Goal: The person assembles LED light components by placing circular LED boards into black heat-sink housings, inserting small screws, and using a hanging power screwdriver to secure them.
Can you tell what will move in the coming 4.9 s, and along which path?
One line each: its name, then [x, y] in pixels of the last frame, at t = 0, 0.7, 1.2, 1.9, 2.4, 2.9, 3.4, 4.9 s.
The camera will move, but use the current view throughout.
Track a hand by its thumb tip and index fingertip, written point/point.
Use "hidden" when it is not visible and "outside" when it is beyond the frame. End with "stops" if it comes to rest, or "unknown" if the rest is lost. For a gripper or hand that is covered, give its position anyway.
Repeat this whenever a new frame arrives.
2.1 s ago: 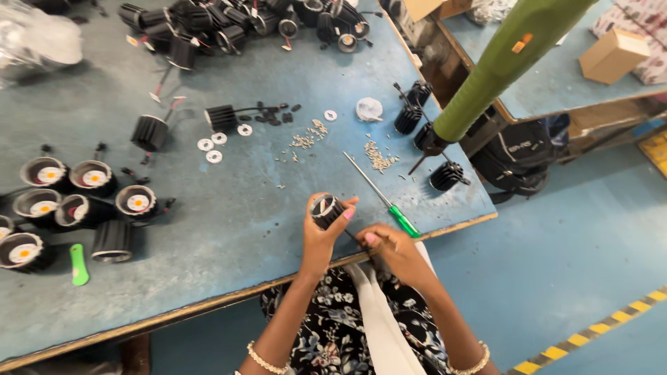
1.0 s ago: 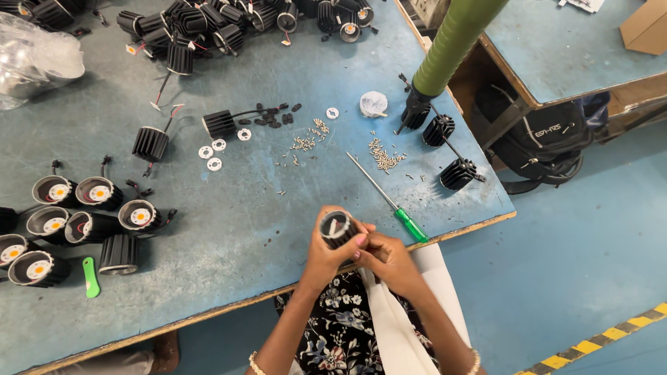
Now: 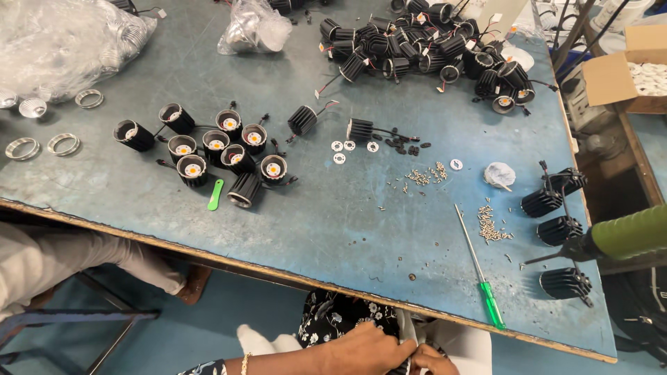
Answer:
left hand: [392, 364]/[399, 347] [386, 369]/[390, 359] [442, 315]/[436, 276] [439, 303]/[439, 256] [428, 281]/[425, 254] [432, 287]/[436, 275] [433, 288]/[428, 281] [425, 286]/[429, 274]
right hand: [408, 371]/[408, 370] [403, 370]/[398, 364] [444, 297]/[441, 273] [449, 294]/[441, 272] [444, 284]/[445, 270] [442, 290]/[441, 276] [441, 282]/[440, 280] [433, 310]/[441, 313]

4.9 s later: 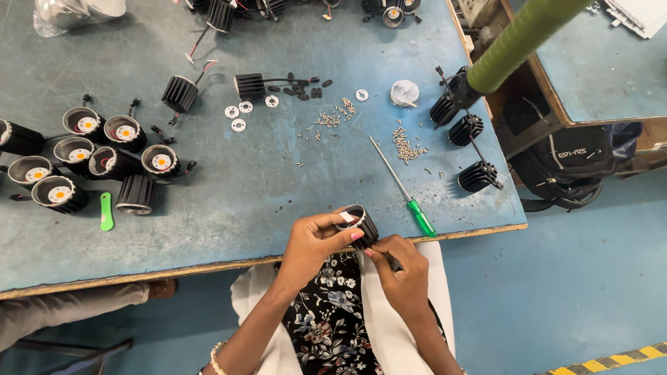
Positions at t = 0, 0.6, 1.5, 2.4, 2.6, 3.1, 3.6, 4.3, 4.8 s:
black finned heat-sink housing with wired LED chip: [359, 227] [361, 230] [358, 232] [342, 207] [347, 207] [352, 206] [346, 213] [347, 221] [350, 219]
left hand: [354, 232]/[357, 219] [354, 231]/[358, 216] [356, 244]/[359, 229] [346, 218]/[345, 204] [351, 218]/[351, 205] [358, 219]/[355, 207] [350, 203]/[347, 186] [346, 207]/[346, 198] [346, 211]/[345, 202]
right hand: [369, 251]/[376, 251] [371, 250]/[371, 252] [368, 260]/[368, 256] [364, 206]/[360, 197] [364, 203]/[363, 200] [373, 193]/[374, 175] [361, 201]/[366, 191] [355, 207]/[364, 197] [376, 203]/[374, 195]

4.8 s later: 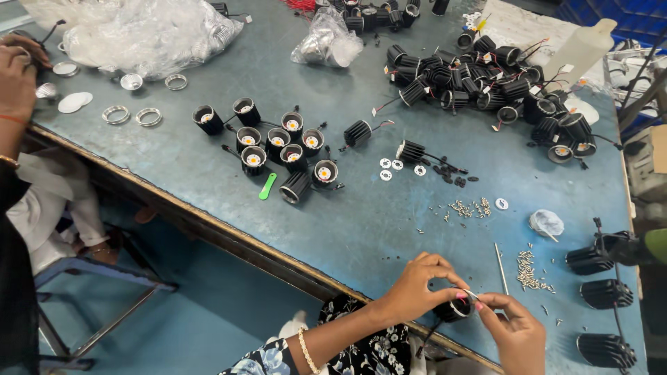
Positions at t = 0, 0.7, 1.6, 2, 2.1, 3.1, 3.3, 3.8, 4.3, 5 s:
white circular LED holder disc: [420, 170] [420, 170] [426, 169] [438, 180] [452, 187] [518, 355] [522, 349] [494, 314] [474, 301] [474, 299]
right hand: [480, 307]/[481, 298] [495, 253]/[490, 246] [426, 171]/[428, 168] [442, 177]/[439, 179] [455, 185]/[452, 188] [524, 348]/[536, 351] [521, 344]/[533, 344] [500, 319]/[506, 312] [485, 309]/[488, 301] [481, 302]/[485, 296]

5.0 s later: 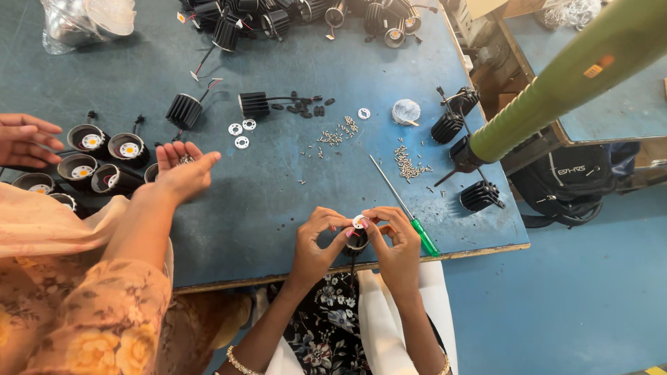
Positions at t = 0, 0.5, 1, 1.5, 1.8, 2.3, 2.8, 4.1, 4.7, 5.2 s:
black finned heat-sink housing with wired LED chip: [355, 240] [356, 241] [355, 241] [347, 245] [346, 246] [344, 246] [345, 248] [338, 256] [343, 245] [341, 245]
white circular LED holder disc: [360, 222] [359, 223] [357, 225] [356, 228] [358, 227] [357, 227] [358, 230] [351, 233] [345, 229] [341, 230]
left hand: [351, 232]/[352, 223] [354, 231]/[351, 227] [350, 230]/[348, 226] [347, 235]/[341, 229] [348, 236]/[342, 229] [348, 236]/[344, 231] [346, 240]/[345, 233] [340, 242]/[341, 234] [341, 230]/[342, 226] [339, 229]/[338, 227]
right hand: [363, 222]/[365, 215] [363, 225]/[365, 218] [366, 229]/[362, 219] [367, 232]/[365, 224] [371, 230]/[368, 221] [372, 230]/[370, 221] [369, 233]/[367, 221] [363, 234]/[363, 227] [355, 235]/[356, 226] [349, 233]/[352, 226]

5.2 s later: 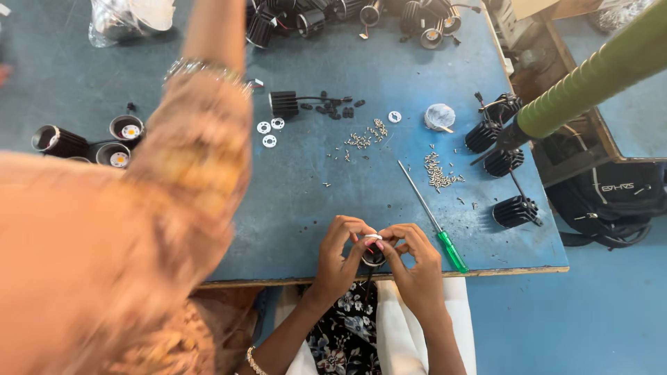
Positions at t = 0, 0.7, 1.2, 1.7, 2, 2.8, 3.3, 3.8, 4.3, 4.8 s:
black finned heat-sink housing with wired LED chip: [372, 254] [371, 258] [375, 257] [372, 257] [381, 254] [378, 232] [385, 228] [391, 238] [389, 240] [383, 240]
white circular LED holder disc: [372, 239] [373, 242] [379, 240] [377, 240] [376, 241] [382, 228] [387, 219] [391, 224] [393, 231] [386, 232]
left hand: [371, 237]/[369, 234] [370, 243]/[368, 238] [373, 245]/[364, 220] [370, 246]/[358, 208] [370, 245]/[360, 212] [371, 236]/[371, 221] [369, 226]/[370, 214] [372, 231]/[373, 219] [385, 244]/[385, 230] [379, 240]/[380, 229]
right hand: [380, 242]/[384, 235] [383, 247]/[385, 240] [391, 243]/[393, 240] [390, 250]/[388, 243] [364, 267]/[384, 229] [394, 231]/[390, 219] [404, 222]/[402, 216] [401, 226]/[395, 221] [405, 233]/[402, 225] [395, 236]/[393, 229]

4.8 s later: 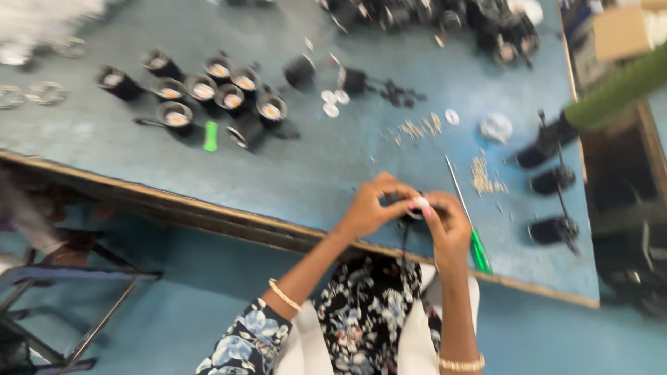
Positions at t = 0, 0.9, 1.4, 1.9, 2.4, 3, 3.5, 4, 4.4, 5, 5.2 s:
black finned heat-sink housing with wired LED chip: [414, 211] [421, 196] stops
white circular LED holder disc: [420, 202] [429, 178] [441, 178] [443, 178] [442, 179] [440, 177] [440, 177] [440, 177] [439, 175] stops
small paste applicator stick: [495, 136] [495, 136] [495, 136] [507, 128] [507, 120] [506, 118] [508, 116] [518, 121] [520, 113] outside outside
left hand: [413, 205]/[416, 197] [424, 178]/[427, 176] [437, 174]/[437, 175] [439, 174]/[439, 175] [438, 175]/[438, 176] [436, 173]/[438, 175] [435, 173]/[438, 174] [436, 172]/[439, 173] [436, 169]/[438, 173] [432, 167]/[435, 170] [431, 167]/[435, 170]
right hand: [427, 208]/[427, 203] [434, 180]/[433, 181] [448, 181]/[443, 183] [509, 139]/[516, 128] [510, 120]/[512, 119] [509, 131]/[508, 123] [520, 131]/[514, 124] [530, 121]/[530, 120] [533, 115]/[534, 117] outside outside

